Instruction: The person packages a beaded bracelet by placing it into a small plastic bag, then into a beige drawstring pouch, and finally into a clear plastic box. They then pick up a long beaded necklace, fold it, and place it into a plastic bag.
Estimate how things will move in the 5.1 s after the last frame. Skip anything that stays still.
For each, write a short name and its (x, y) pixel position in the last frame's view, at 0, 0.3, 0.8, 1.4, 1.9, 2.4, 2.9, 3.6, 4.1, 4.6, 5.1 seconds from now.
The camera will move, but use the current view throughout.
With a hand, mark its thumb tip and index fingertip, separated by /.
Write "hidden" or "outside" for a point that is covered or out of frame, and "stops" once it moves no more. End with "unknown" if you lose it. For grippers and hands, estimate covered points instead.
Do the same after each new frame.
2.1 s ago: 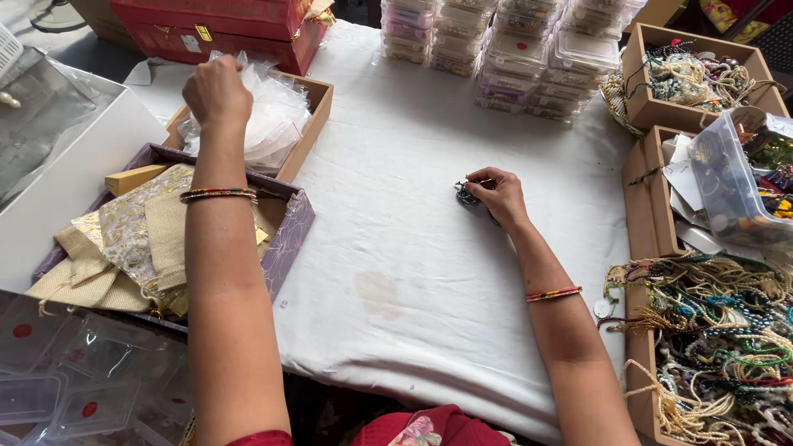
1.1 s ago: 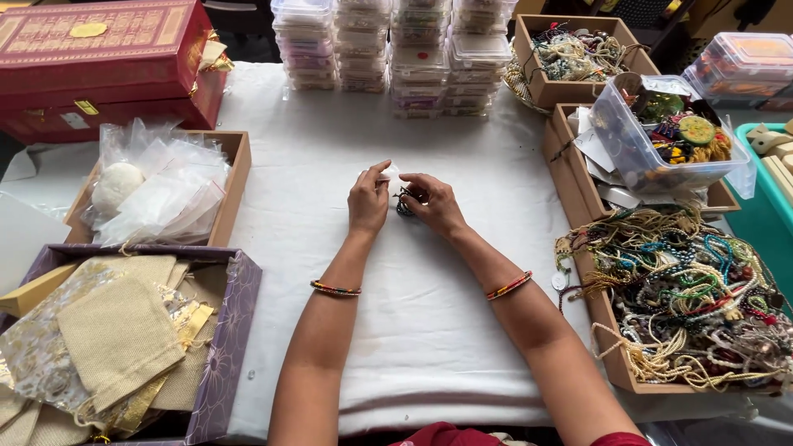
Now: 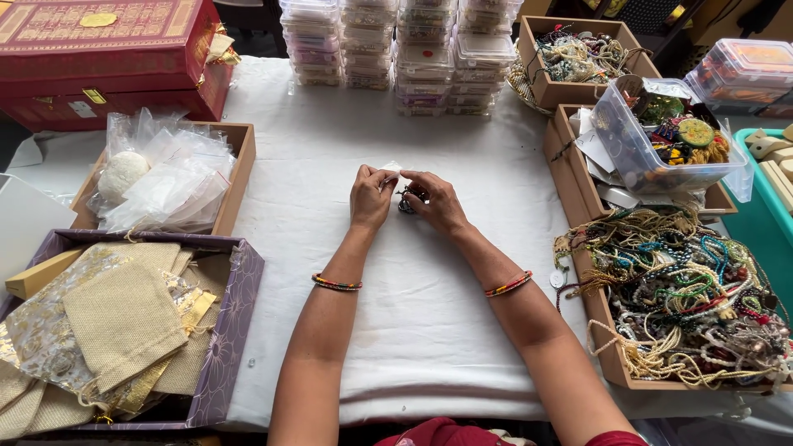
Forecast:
dark beaded bracelet: (408, 201) (411, 201) (410, 200) (408, 202) (400, 214) (400, 213) (401, 213) (385, 218) (396, 180) (396, 185) (421, 182)
small clear plastic bag: (389, 171) (395, 173) (394, 178) (391, 162) (387, 159) (389, 163) (393, 168) (362, 154) (372, 166) (377, 167) (337, 170)
left hand: (396, 179)/(396, 177) (397, 177)/(400, 177) (395, 178)/(394, 170) (403, 178)/(405, 166) (405, 185)/(403, 166) (404, 186)/(403, 176) (390, 179)/(392, 172) (361, 169)/(367, 170) (375, 181)/(381, 173) (384, 183)/(390, 172) (409, 178)/(412, 174)
right hand: (405, 197)/(400, 172) (407, 198)/(401, 174) (407, 198)/(403, 177) (410, 187)/(406, 183) (412, 181)/(407, 181) (410, 181)/(407, 184) (408, 185)/(407, 189) (383, 232)/(380, 210) (404, 190)/(405, 186) (401, 191)/(398, 187) (432, 162)/(434, 161)

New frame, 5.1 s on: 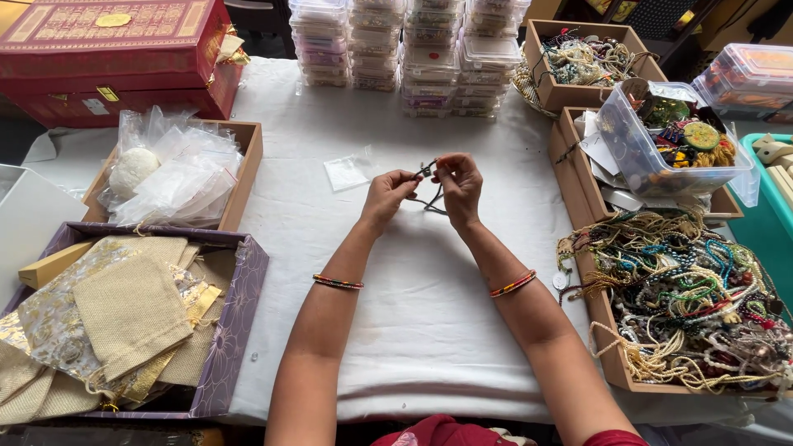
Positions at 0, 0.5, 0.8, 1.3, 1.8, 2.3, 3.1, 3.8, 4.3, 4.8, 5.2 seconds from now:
dark beaded bracelet: (429, 183) (423, 184) (395, 181) (404, 167) (411, 179) (385, 171) (401, 180) (404, 183) (411, 183) (404, 196) (404, 198)
small clear plastic bag: (348, 170) (348, 170) (348, 170) (348, 170) (348, 170) (348, 170) (348, 170) (348, 170) (333, 174) (370, 162) (399, 162)
left hand: (417, 179)/(420, 175) (404, 170)/(403, 189) (393, 162)/(398, 157) (404, 157)/(416, 169) (411, 168)/(420, 185) (389, 164)/(391, 164) (392, 161)/(402, 175) (399, 166)/(405, 187) (379, 161)/(367, 154) (370, 175)/(375, 173) (393, 184)/(405, 177)
right hand: (440, 163)/(442, 162) (442, 159)/(440, 148) (395, 199)/(393, 196) (416, 176)/(409, 186) (429, 165)/(433, 170) (390, 198)/(386, 190) (414, 177)/(410, 170) (411, 178)/(414, 177) (418, 175)/(421, 176) (414, 183)/(416, 182) (411, 188)/(413, 189)

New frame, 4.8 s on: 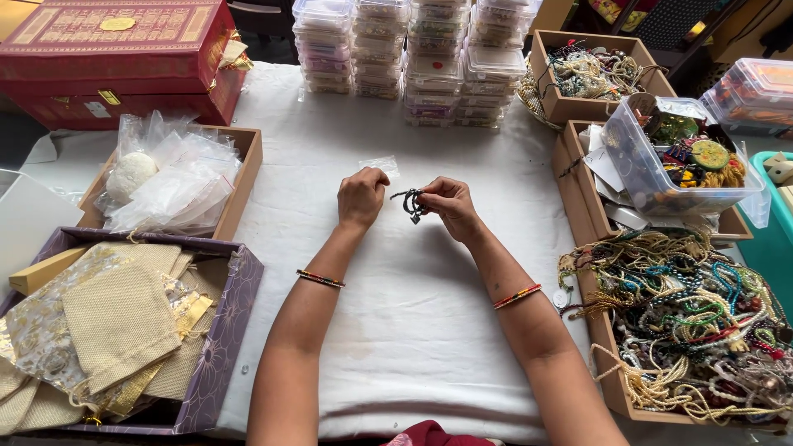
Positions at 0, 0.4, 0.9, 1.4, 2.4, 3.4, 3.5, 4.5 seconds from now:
dark beaded bracelet: (413, 204) (413, 206) (416, 203) (406, 218) (402, 219) (406, 216) (406, 216) (409, 222)
small clear plastic bag: (379, 168) (408, 170) (397, 168) (190, 100) hidden hidden hidden hidden
left hand: (379, 182)/(383, 180) (402, 192)/(414, 185) (399, 194)/(415, 184) (220, 99)/(219, 103) (186, 153)/(189, 155) (387, 196)/(378, 184) (386, 194)/(378, 188) (378, 185)/(381, 182)
right hand: (423, 191)/(425, 191) (420, 196)/(422, 197) (425, 191)/(428, 193) (410, 205)/(412, 204) (407, 208)/(408, 208) (410, 204)/(412, 202) (410, 204)/(411, 203) (414, 213)/(414, 211)

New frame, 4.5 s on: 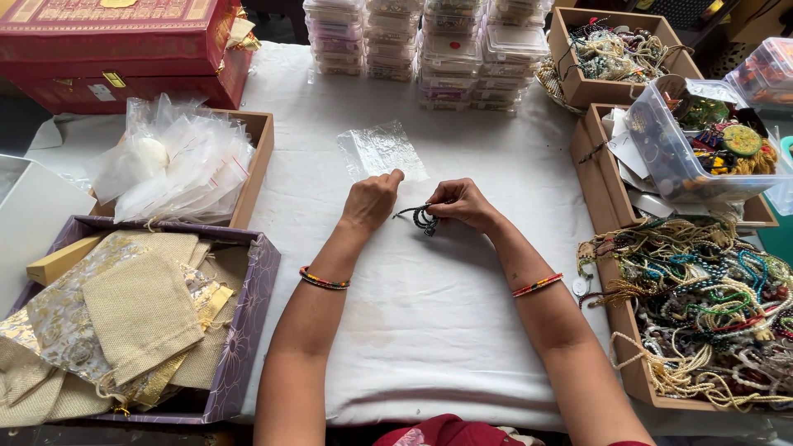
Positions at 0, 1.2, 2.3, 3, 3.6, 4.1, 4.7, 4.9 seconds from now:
dark beaded bracelet: (424, 219) (427, 185) (406, 172) (418, 194) (414, 193) (431, 191) (431, 218) (431, 211)
larger clear plastic bag: (383, 154) (400, 160) (426, 141) (435, 163) (442, 185) (453, 168) (430, 188) (433, 182)
left hand: (391, 180)/(394, 178) (413, 200)/(432, 175) (401, 175)/(402, 151) (414, 182)/(416, 175) (407, 190)/(410, 183) (408, 200)/(420, 190) (423, 190)/(428, 188) (417, 184)/(429, 184)
right hand: (429, 209)/(429, 207) (440, 177)/(442, 172) (446, 122)/(445, 124) (463, 176)/(461, 166) (469, 175)/(469, 174) (453, 169)/(449, 170) (440, 189)/(434, 183) (443, 185)/(437, 181)

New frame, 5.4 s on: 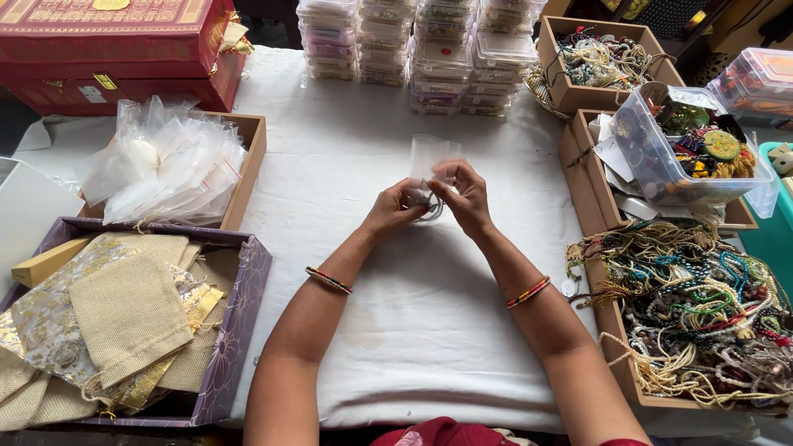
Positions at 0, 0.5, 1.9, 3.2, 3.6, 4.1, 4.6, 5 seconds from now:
dark beaded bracelet: (428, 203) (432, 228) (422, 224) (421, 192) (414, 199) (420, 188) (435, 181) (434, 183)
larger clear plastic bag: (432, 176) (432, 199) (421, 209) (414, 188) (414, 197) (419, 188) (434, 180) (433, 182)
left hand: (428, 207)/(426, 189) (417, 185)/(419, 181) (416, 193)/(408, 170) (410, 196)/(409, 170) (409, 188)/(407, 182) (330, 184)/(334, 165) (156, 360)/(156, 302) (146, 356)/(138, 327)
right hand: (434, 179)/(437, 181) (431, 187)/(428, 183) (428, 191)/(432, 168) (429, 188)/(421, 176) (424, 190)/(417, 182) (429, 179)/(426, 172) (444, 174)/(441, 167) (443, 177)/(439, 169)

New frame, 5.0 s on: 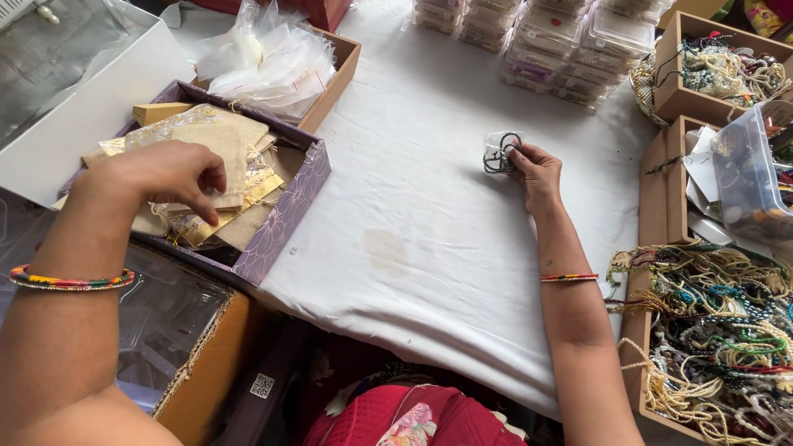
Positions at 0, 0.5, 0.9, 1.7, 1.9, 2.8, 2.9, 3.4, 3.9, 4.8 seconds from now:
dark beaded bracelet: (502, 154) (502, 155) (502, 156) (494, 152) (484, 164) (477, 169) (476, 167) (467, 182) (466, 167) (461, 155)
larger clear plastic bag: (502, 152) (502, 153) (502, 154) (491, 150) (485, 163) (476, 167) (475, 166) (467, 183) (466, 167) (461, 157)
beige drawstring pouch: (213, 161) (208, 167) (216, 198) (453, 124) (451, 123) (455, 123) (456, 122) (447, 127) (457, 118) (458, 116)
left hand: (214, 213)/(214, 189) (209, 225)/(215, 194) (237, 188)/(231, 174) (464, 157)/(472, 147) (458, 158)/(474, 139) (455, 158)/(458, 144) (454, 162)/(456, 146) (465, 158)/(464, 155) (454, 152)/(457, 143) (442, 148)/(447, 135)
right hand: (513, 149)/(512, 141) (513, 150)/(512, 142) (512, 150)/(511, 143) (507, 148)/(504, 139) (493, 155)/(490, 148) (488, 156)/(490, 156) (488, 156)/(489, 155) (472, 164)/(476, 165) (456, 187)/(472, 156) (463, 162)/(468, 135)

